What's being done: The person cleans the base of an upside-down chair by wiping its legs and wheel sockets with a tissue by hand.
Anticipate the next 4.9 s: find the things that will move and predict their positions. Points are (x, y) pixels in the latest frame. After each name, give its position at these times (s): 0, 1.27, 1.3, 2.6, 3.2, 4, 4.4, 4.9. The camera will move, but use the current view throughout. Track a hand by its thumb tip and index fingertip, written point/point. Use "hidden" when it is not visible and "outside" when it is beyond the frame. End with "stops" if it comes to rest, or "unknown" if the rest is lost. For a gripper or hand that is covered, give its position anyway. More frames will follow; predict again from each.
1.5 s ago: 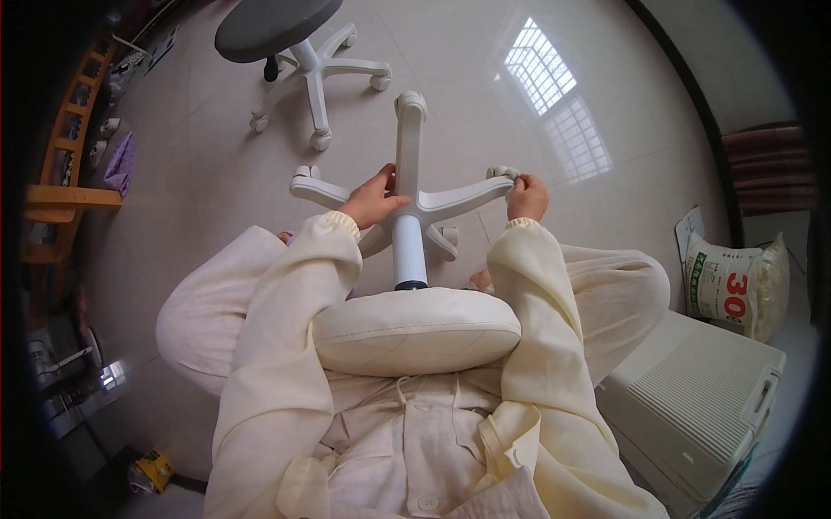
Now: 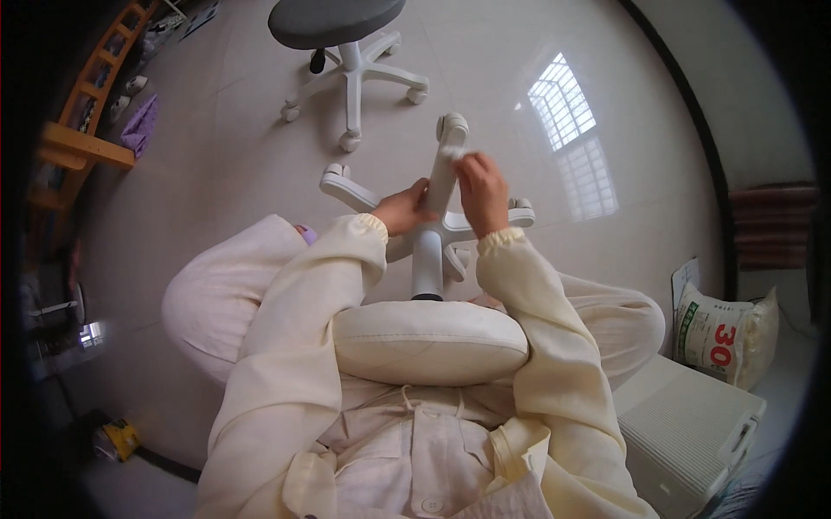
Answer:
crumpled white tissue: (452, 154) (416, 185) (416, 185) (440, 171) (420, 180) (342, 172) (419, 230) (337, 169)
left hand: (433, 217)/(428, 188) (432, 200)/(418, 163) (432, 196)/(419, 160) (437, 172)/(427, 172) (415, 190)/(415, 186) (361, 201)/(358, 201) (410, 221)/(408, 219) (358, 195)/(354, 197)
right hand: (464, 169)/(457, 161) (429, 201)/(422, 188) (430, 201)/(424, 187) (423, 233)/(449, 221) (421, 235)/(443, 217) stops

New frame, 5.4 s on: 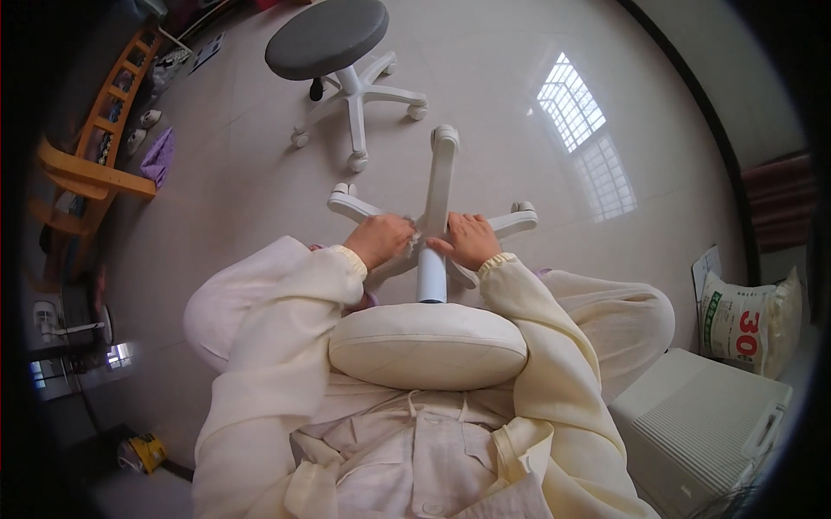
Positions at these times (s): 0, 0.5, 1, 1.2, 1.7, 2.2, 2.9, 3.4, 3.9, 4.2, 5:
crumpled white tissue: (413, 234) (394, 135) (446, 136) (441, 160) (442, 202) (447, 145) (437, 144) (440, 137) (461, 139) (458, 200) (450, 170)
left hand: (406, 237)/(402, 237) (388, 142)/(387, 139) (433, 166)/(447, 150) (427, 188)/(443, 171) (442, 201)/(443, 193) (445, 237)/(429, 207) stops
right hand: (429, 242)/(452, 228) (431, 241)/(452, 227) (428, 242)/(450, 226) (429, 243)/(453, 229) (445, 215)/(448, 179) (455, 162)/(449, 150) (452, 150)/(445, 142) (450, 149)/(444, 140) (467, 146)/(468, 144) (462, 205)/(467, 208) (453, 189)/(447, 175)

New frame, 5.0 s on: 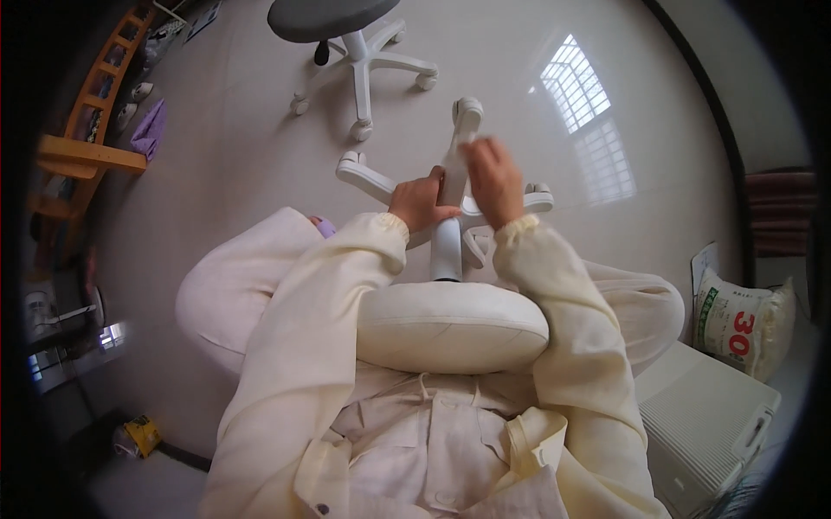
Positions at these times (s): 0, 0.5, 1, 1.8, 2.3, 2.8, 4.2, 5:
crumpled white tissue: (465, 144) (438, 211) (443, 219) (506, 197) (508, 194) (464, 206) (543, 190) (529, 188)
left hand: (454, 213)/(437, 179) (432, 184)/(444, 177) (438, 176)/(443, 176) (436, 182)/(441, 176) (444, 196)/(437, 177) stops
right hand: (467, 164)/(462, 149) (452, 222)/(442, 214) (460, 231)/(448, 223) (520, 204)/(518, 196) (511, 203)/(513, 189) (476, 216)/(476, 198) (540, 205)/(543, 194) (530, 202)/(526, 191)

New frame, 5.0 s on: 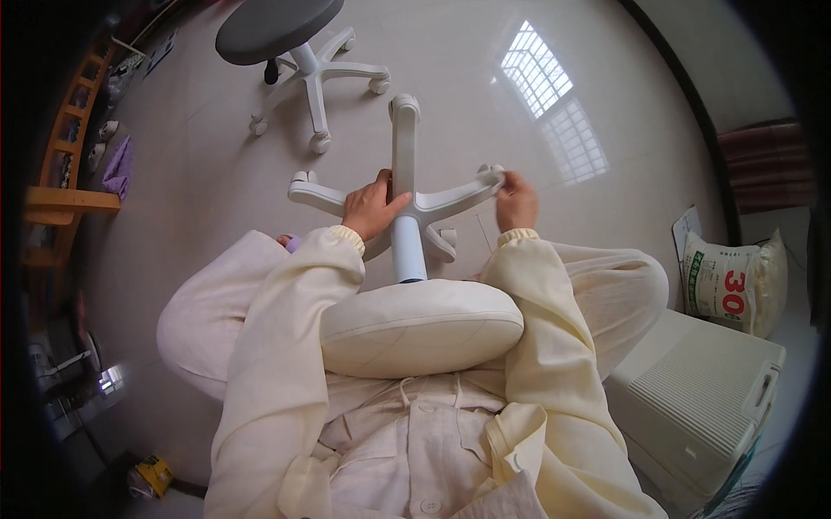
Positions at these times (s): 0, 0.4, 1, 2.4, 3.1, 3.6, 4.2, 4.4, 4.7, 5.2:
crumpled white tissue: (493, 178) (455, 190) (422, 204) (454, 204) (476, 197) (446, 231) (432, 188) (421, 193) (412, 196) (414, 209)
left hand: (409, 196)/(390, 180) (407, 196)/(389, 180) (407, 197)/(390, 180) (408, 200)/(390, 179) (416, 197)/(394, 180) (421, 188)/(391, 185) (348, 178)/(368, 183) (347, 189)/(369, 190) (347, 199)/(375, 197) (341, 197)/(368, 206)
right hand: (496, 191)/(491, 180) (460, 206)/(459, 195) (437, 222)/(431, 214) (475, 201)/(471, 191) (481, 200)/(480, 192) (451, 227)/(454, 203) (433, 192)/(431, 152) (420, 195)/(416, 151) (412, 198)/(407, 160) (415, 210)/(411, 185)

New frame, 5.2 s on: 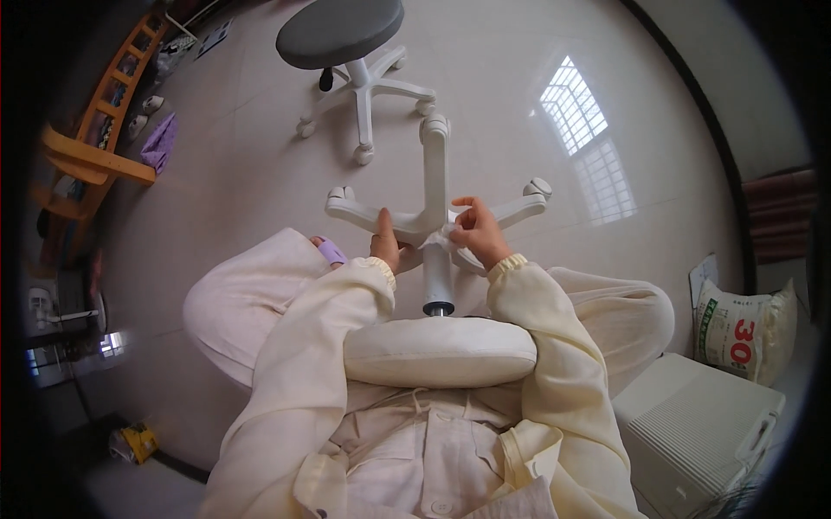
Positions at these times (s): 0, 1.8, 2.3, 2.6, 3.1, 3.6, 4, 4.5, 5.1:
white wheeled stool: (438, 275) (436, 269) (439, 268) (443, 261) (442, 266) (441, 263) (437, 258) (439, 265) (437, 267)
crumpled white tissue: (449, 230) hidden (443, 257) (461, 149) (442, 181) (456, 142) (431, 134) (444, 130) (426, 152)
left hand: (381, 210)/(404, 222) (437, 201)/(426, 211) (447, 205)/(435, 206) (451, 214)/(434, 207) (455, 221)/(439, 206) (446, 202)/(432, 208) (440, 194)/(427, 201) (446, 196)/(430, 202) (442, 203)/(427, 206)

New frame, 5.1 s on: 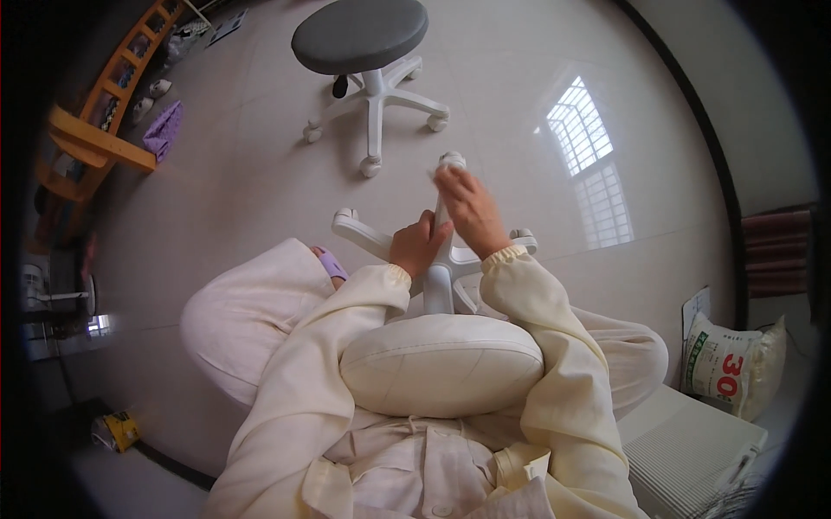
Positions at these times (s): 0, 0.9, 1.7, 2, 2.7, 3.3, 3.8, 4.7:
crumpled white tissue: (438, 174) (453, 157) (444, 173) (461, 152) (466, 220) (460, 251) (460, 252) (519, 238)
right hand: (446, 205)/(438, 185) (468, 176)/(459, 158) (438, 206)/(440, 202) (463, 177)/(456, 162) (472, 219)/(466, 221) (473, 267)/(466, 252) (471, 275)/(459, 254) (522, 252)/(519, 245)

